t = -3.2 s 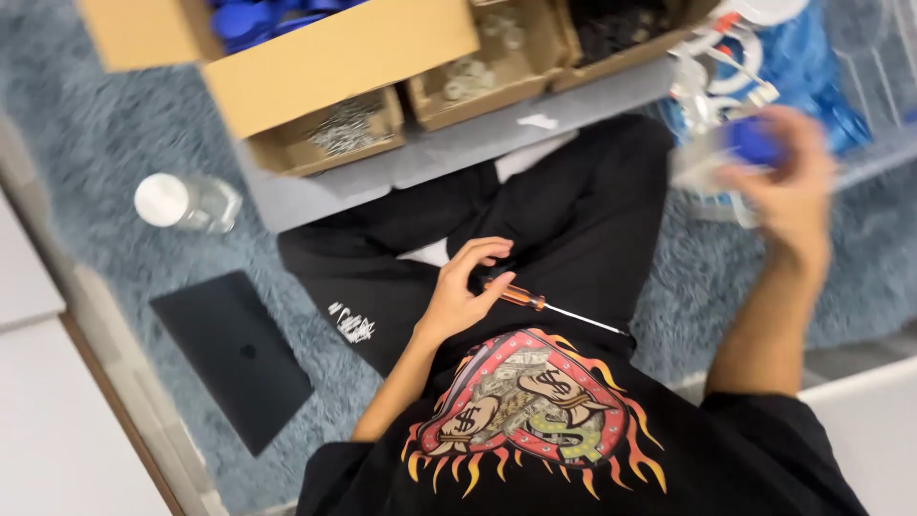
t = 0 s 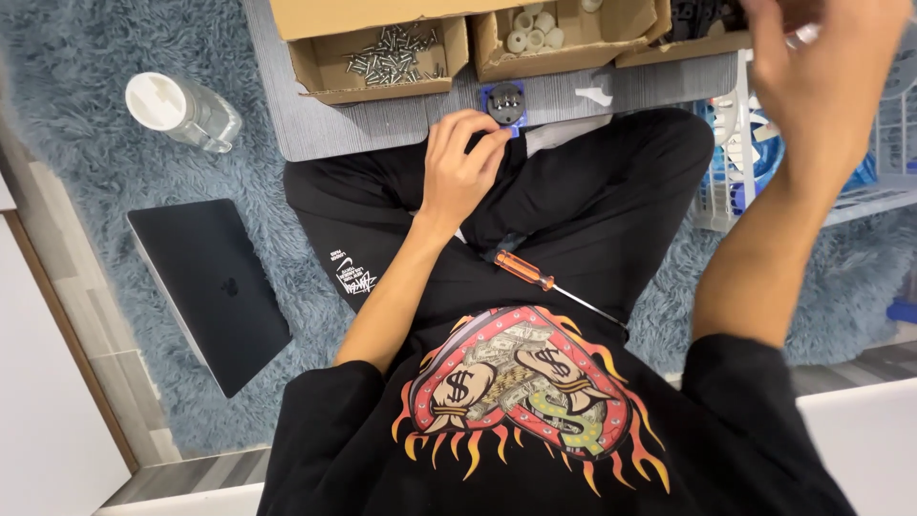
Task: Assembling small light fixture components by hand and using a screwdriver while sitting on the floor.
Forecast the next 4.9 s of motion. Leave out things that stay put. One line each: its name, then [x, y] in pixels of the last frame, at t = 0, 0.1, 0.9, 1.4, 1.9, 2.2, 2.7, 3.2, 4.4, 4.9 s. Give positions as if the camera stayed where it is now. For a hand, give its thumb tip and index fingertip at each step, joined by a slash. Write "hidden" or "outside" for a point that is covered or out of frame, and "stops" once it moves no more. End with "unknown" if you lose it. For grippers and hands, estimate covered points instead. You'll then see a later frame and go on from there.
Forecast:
blue socket cover with black core: [503, 106] [504, 104] [502, 103] [502, 103] [507, 100] [505, 101] [507, 104] [508, 108] [504, 137] [488, 181]
black gasket: hidden [759, 7] [507, 147] [508, 125] [507, 103] [505, 105] [507, 106] [508, 111] [506, 139] [492, 186]
left hand: [501, 129]/[504, 136] [500, 128]/[506, 132] [489, 163]/[490, 152] [488, 140]/[492, 134] [489, 117]/[502, 113] [486, 116]/[501, 112] [493, 124]/[498, 119] [491, 131]/[496, 127] [515, 170]/[483, 118] [504, 205]/[459, 166]
right hand: outside [759, 6]/[772, 8] [518, 161]/[527, 159] [525, 144]/[541, 127] [526, 110]/[526, 106] [527, 111]/[525, 108] [529, 110]/[526, 109] [533, 120]/[525, 123] [533, 150]/[526, 153] [512, 191]/[515, 193]

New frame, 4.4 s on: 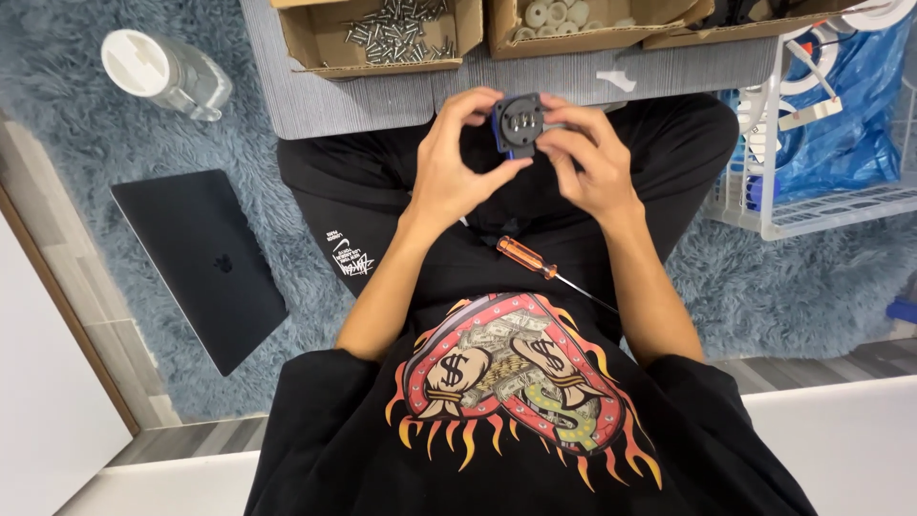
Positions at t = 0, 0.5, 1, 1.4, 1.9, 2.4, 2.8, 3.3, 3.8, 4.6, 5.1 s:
blue socket cover with black core: [519, 123] [500, 177] [514, 196] [543, 197] [535, 195] [483, 176] [474, 178] [442, 164] [451, 168] [511, 173] [510, 189]
black gasket: [520, 125] [504, 180] [516, 198] [541, 201] [533, 201] [483, 177] [473, 179] [443, 166] [448, 168] hidden hidden
white plastic housing: hidden hidden hidden hidden hidden hidden hidden [726, 69] [558, 137] [517, 138] [515, 156]
left hand: [528, 159]/[497, 101] [516, 201]/[470, 158] [527, 214]/[487, 176] [542, 215]/[523, 179] [506, 190]/[504, 182] [454, 169]/[454, 180] [444, 175]/[444, 176] [440, 191]/[412, 159] [451, 198]/[433, 137] [542, 188]/[487, 146] [530, 206]/[505, 124]
right hand: [549, 138]/[541, 141] [525, 186]/[528, 188] [566, 181]/[559, 162] [564, 175]/[563, 166] [554, 173]/[553, 171] outside [694, 26]/outside [678, 146]/outside [536, 168]/[584, 95] [486, 174]/[532, 127] [493, 198]/[525, 150]

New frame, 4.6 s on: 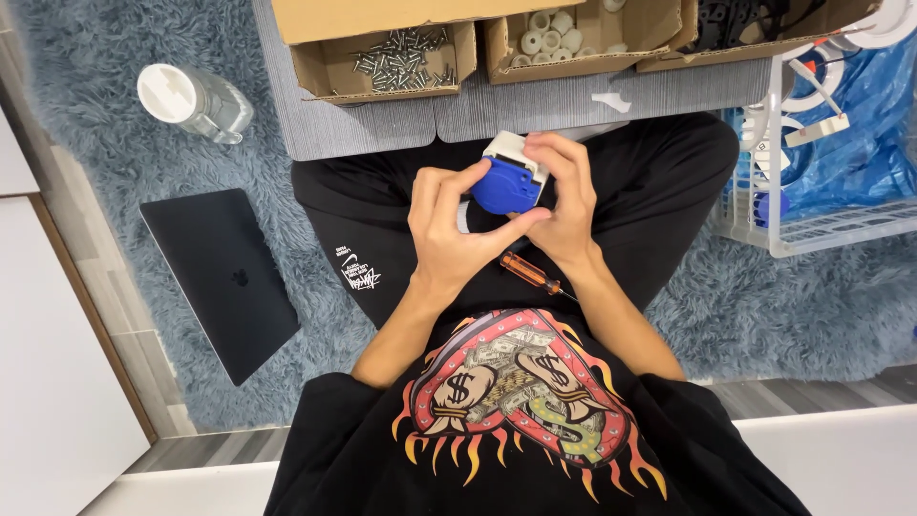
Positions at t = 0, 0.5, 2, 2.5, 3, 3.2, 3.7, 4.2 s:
blue socket cover with black core: [504, 188] [506, 203] [448, 199] [458, 196] [460, 198] [460, 194] [473, 203] [487, 209]
white plastic housing: [514, 155] [512, 172] [459, 168] [469, 169] [471, 168] [470, 166] [480, 173] [493, 179]
small white grommet: hidden hidden hidden hidden [542, 172] [528, 181] [516, 186] [528, 192]
left hand: [537, 202]/[483, 162] [526, 220]/[502, 142] [468, 200]/[446, 160] [474, 198]/[456, 159] [472, 198]/[451, 153] [473, 196]/[451, 152] [492, 209]/[468, 156] [510, 224]/[483, 162]
right hand: [485, 189]/[528, 145] [491, 212]/[521, 166] [496, 86]/[548, 54] [529, 83]/[557, 25] [530, 180]/[534, 160] [520, 194]/[523, 169] [517, 196]/[516, 180] [528, 198]/[532, 188]

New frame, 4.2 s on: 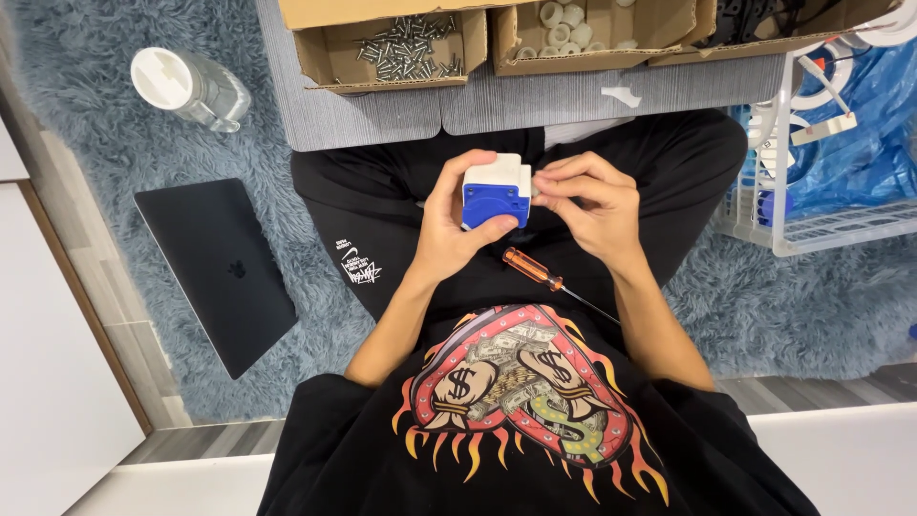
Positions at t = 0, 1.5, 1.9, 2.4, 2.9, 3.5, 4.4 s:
orange-handled screwdriver: [555, 282] [525, 264] [568, 254] [649, 157] [491, 73] [564, 89] [643, 135]
blue socket cover with black core: [493, 205] [530, 149] [522, 121] [522, 113] stops
white plastic housing: [500, 175] [507, 143] [506, 126] [506, 119] stops
small silver screw: hidden hidden hidden hidden hidden [419, 28] [434, 151]
left hand: [515, 221]/[489, 156] [537, 168]/[518, 112] [546, 153]/[500, 89] [543, 141]/[500, 81] [540, 151]/[485, 87] [477, 166]/[453, 129] [434, 157]/[438, 143]
right hand: [534, 194]/[538, 185] [516, 282]/[523, 254] [559, 274]/[569, 238] [689, 185]/[785, 164] [521, 81]/[566, 50] [609, 90]/[679, 76] [745, 121]/[764, 98]

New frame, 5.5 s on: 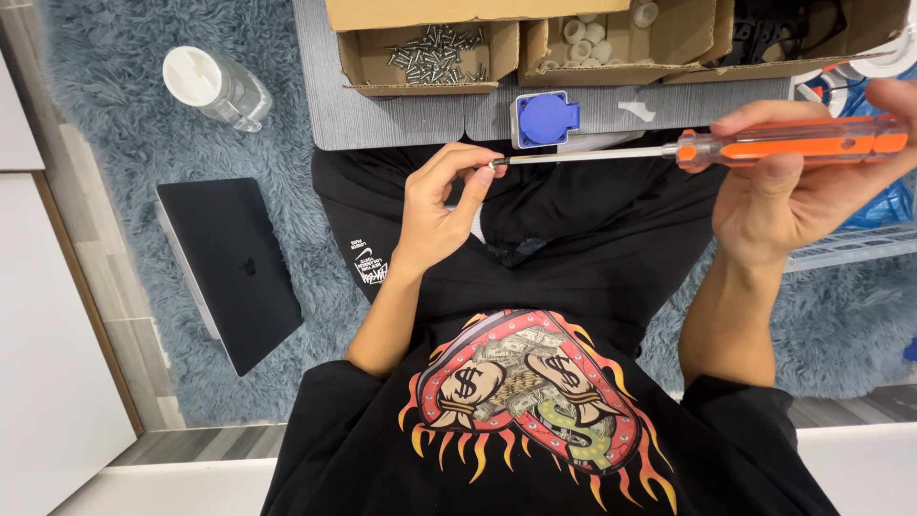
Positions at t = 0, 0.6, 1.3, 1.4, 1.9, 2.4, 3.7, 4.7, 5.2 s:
orange-handled screwdriver: [695, 151] [689, 168] [733, 130] [719, 112] [685, 84] [672, 77] [650, 68] [648, 84] [646, 93]
small silver screw: [497, 163] [513, 186] [582, 162] [581, 149] [583, 132] [587, 123] hidden hidden hidden
left hand: [489, 169]/[499, 163] [504, 188]/[516, 186] [546, 167]/[542, 136] [550, 153]/[543, 120] [535, 145]/[548, 115] [547, 148]/[549, 118] [547, 149]/[545, 116] [544, 153]/[544, 122] [546, 155]/[546, 125]
right hand: [787, 150]/[863, 103] [764, 183]/[852, 112] [769, 119]/[916, 3] [742, 95]/[896, 3] [691, 71]/outside [661, 89]/outside [565, 67]/[691, 47] unknown

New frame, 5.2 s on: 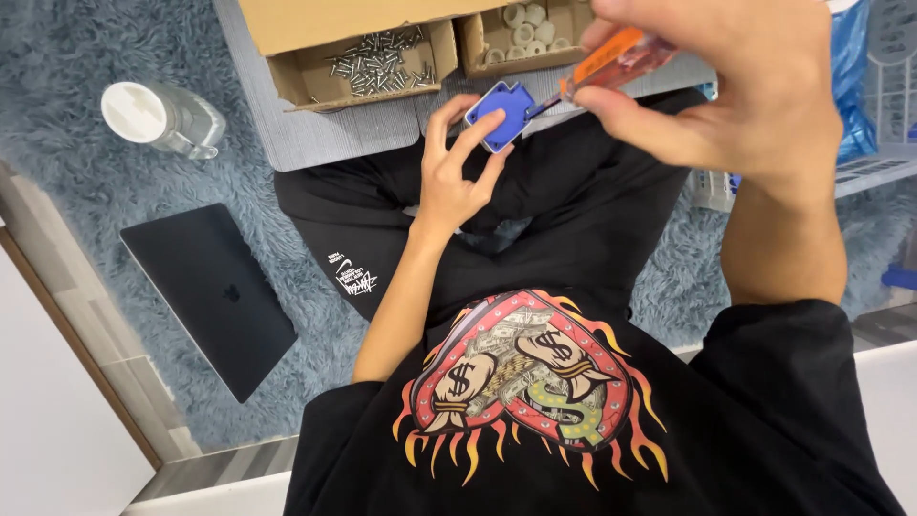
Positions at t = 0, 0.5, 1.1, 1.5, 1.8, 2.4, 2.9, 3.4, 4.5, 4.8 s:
orange-handled screwdriver: [582, 82] [597, 88] [610, 91] [598, 86] [593, 88] [601, 98] [591, 97] [543, 65] [554, 71] [609, 100]
small silver screw: hidden hidden hidden hidden hidden hidden hidden hidden [387, 36] [405, 76]
left hand: [505, 143]/[499, 114] [505, 146]/[499, 119] [506, 142]/[501, 114] [506, 142]/[503, 114] [508, 141]/[503, 113] [508, 140]/[503, 111] [507, 139]/[502, 111] [520, 143]/[495, 128] [448, 138]/[410, 113] [414, 102]/[388, 68]
right hand: [579, 82]/[599, 6] [598, 98]/[633, 12] [563, 86]/[643, 24] [640, 91]/outside [573, 109]/[627, 36] [619, 120]/[627, 59] [568, 116]/[659, 32] [577, 76]/[667, 39] [597, 82]/[680, 64] [670, 115]/[770, 88]

